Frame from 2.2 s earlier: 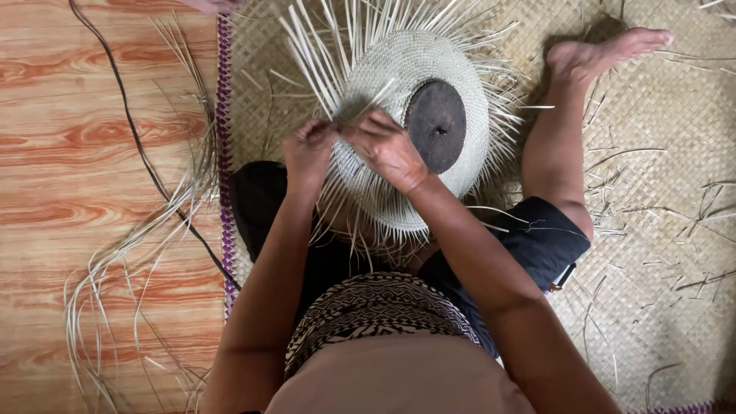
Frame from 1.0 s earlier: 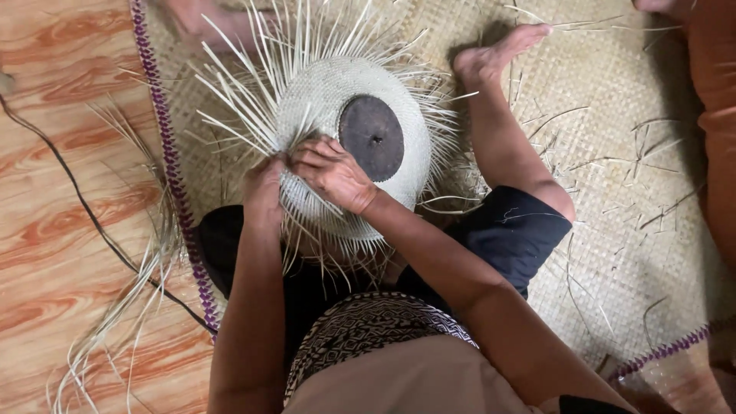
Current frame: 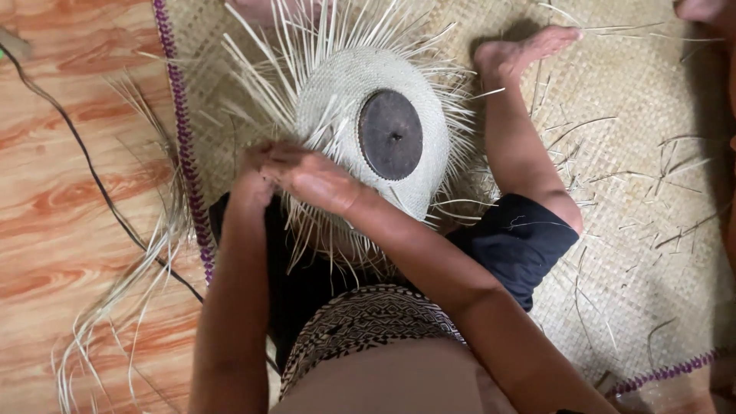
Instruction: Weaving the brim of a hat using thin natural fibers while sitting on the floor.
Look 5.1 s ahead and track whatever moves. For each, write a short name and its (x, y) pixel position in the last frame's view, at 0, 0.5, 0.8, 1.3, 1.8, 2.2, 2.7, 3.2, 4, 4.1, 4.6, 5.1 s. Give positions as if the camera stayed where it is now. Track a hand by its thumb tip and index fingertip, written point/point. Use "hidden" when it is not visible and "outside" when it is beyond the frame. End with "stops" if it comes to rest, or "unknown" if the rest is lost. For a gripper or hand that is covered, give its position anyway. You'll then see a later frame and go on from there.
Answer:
woven straw hat on dark wooden form: (371, 138) (348, 151) (345, 152) (346, 153) (349, 153) (347, 152) (348, 152) (347, 153) (349, 151) stops
left hand: (280, 151)/(282, 145) (262, 160)/(265, 156) (260, 155)/(269, 156) (277, 159)/(271, 155) (278, 157)/(270, 155) (276, 157)/(270, 153) (274, 159)/(278, 158) (279, 159)/(271, 151) (280, 156)/(277, 148) (278, 157)/(277, 154) (279, 159)/(274, 157) (273, 162)/(277, 147)
right hand: (271, 170)/(266, 171) (286, 168)/(293, 170) (293, 155)/(285, 162) (298, 136)/(292, 140) (267, 150)/(278, 143) (271, 148)/(279, 155) (270, 147)/(274, 144) (276, 152)/(293, 158) (284, 136)/(276, 140) (284, 145)/(291, 153) (277, 148)/(274, 139) (263, 163)/(254, 157)

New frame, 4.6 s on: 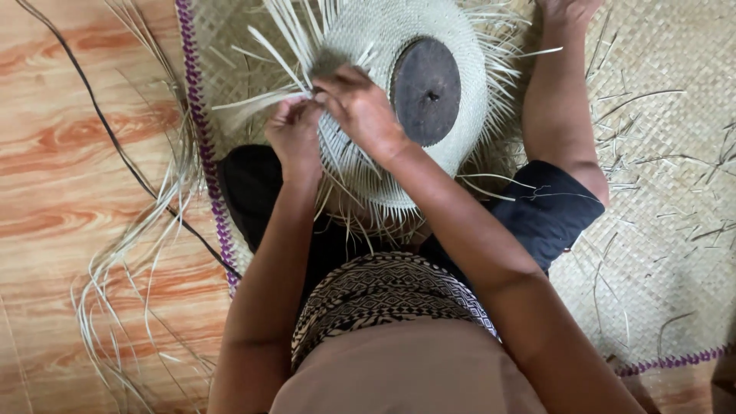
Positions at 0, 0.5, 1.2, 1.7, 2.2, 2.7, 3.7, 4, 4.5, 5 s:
left hand: (317, 106)/(312, 103) (310, 109)/(316, 91) (303, 97)/(303, 94) (317, 98)/(313, 93) (310, 100)/(316, 97) (315, 96)/(321, 91) (323, 99)/(326, 95) (324, 94)/(326, 90) (321, 99)/(324, 90) (326, 98)/(317, 84)
right hand: (318, 93)/(316, 81) (302, 109)/(293, 101) (339, 93)/(336, 104) (339, 75)/(336, 78) (307, 80)/(317, 78) (336, 100)/(319, 95) (346, 101)/(332, 93) (289, 39)/(310, 58) (337, 88)/(341, 97) (336, 85)/(326, 81)

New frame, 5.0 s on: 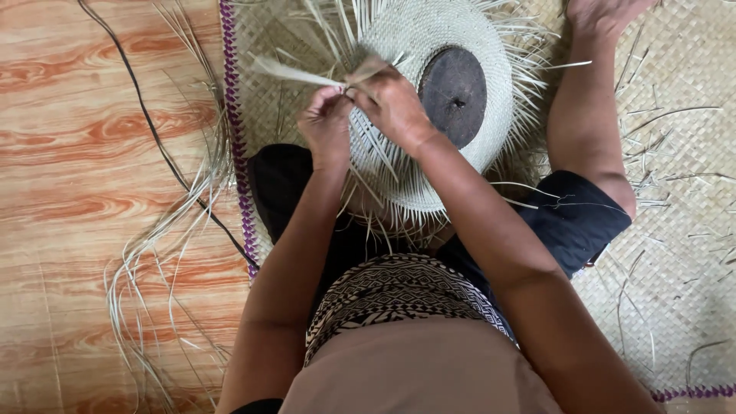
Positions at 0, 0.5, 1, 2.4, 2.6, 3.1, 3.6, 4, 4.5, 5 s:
left hand: (352, 102)/(343, 89) (331, 83)/(337, 92) (332, 101)/(335, 99) (347, 98)/(345, 91) (341, 98)/(344, 91) (346, 93)/(346, 92) stops
right hand: (362, 90)/(352, 86) (346, 92)/(354, 101) (367, 105)/(364, 114) (352, 84)/(363, 95) (356, 102)/(355, 98) (341, 51)/(347, 72) (358, 76)/(348, 68) (353, 91)/(358, 96) (335, 40)/(342, 55) (361, 83)/(361, 85)

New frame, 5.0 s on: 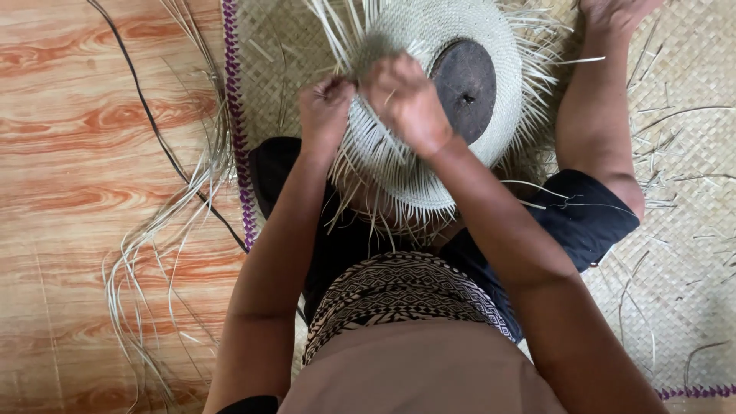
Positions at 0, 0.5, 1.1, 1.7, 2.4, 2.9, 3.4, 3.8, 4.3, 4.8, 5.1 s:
left hand: (348, 90)/(356, 83) (355, 92)/(348, 85) (347, 79)/(348, 88) (340, 78)/(345, 82) (350, 90)/(349, 84) (350, 85)/(346, 77) stops
right hand: (364, 81)/(365, 83) (361, 82)/(357, 72) (348, 101)/(349, 100) (359, 94)/(360, 102) (393, 65)/(382, 73) (353, 73)/(364, 76) (362, 73)/(361, 76) (358, 47)/(358, 56) (371, 85)/(361, 82) (358, 39)/(365, 46) (360, 81)/(367, 83)

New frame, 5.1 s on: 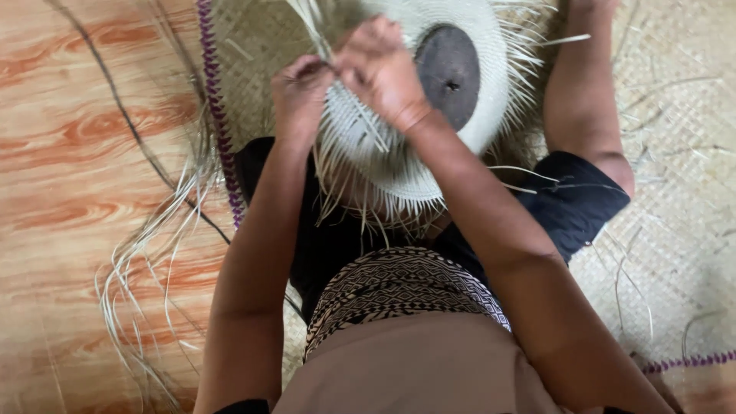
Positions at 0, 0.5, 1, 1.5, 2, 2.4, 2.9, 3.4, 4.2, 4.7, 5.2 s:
left hand: (332, 75)/(328, 63) (332, 63)/(329, 62) (338, 51)/(330, 47) (353, 93)/(352, 105) (333, 120)/(322, 112) (338, 130)/(334, 120) (327, 114)/(327, 122) (312, 130)/(320, 128) (323, 130)/(328, 128) stops
right hand: (332, 72)/(341, 73) (431, 76)/(450, 85) (443, 62)/(446, 73) (446, 64)/(442, 68) (440, 69)/(447, 63) (338, 121)/(330, 108) (318, 142)/(323, 144) (340, 130)/(343, 141) (351, 91)/(353, 98) (321, 117)/(334, 116) (312, 97)/(321, 105)

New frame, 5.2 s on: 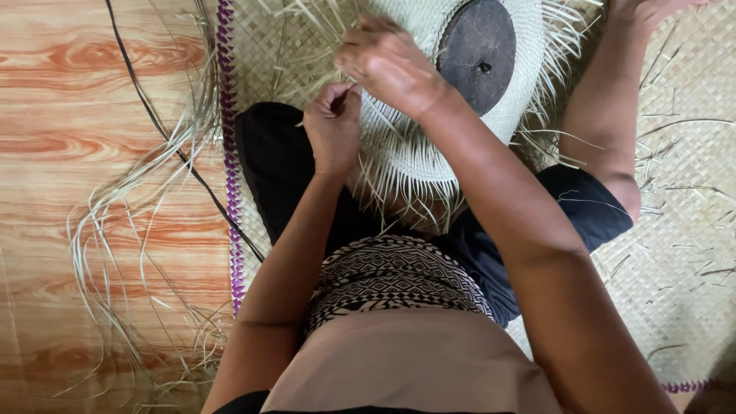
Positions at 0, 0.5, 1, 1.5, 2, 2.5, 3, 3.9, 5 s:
left hand: (355, 99)/(356, 90) (354, 94)/(356, 87) (359, 94)/(359, 86) (358, 84)/(356, 87) (353, 88)/(351, 82) (333, 89)/(343, 88) (342, 80)/(345, 87) (360, 94)/(358, 88) (360, 88)/(356, 82)
right hand: (348, 58)/(357, 68) (362, 93)/(375, 104) (333, 47)/(352, 54) (382, 100)/(376, 107) (373, 63)/(363, 67) (371, 102)/(372, 98) (374, 97)/(363, 94) (387, 59)/(380, 77) (354, 81)/(373, 85)

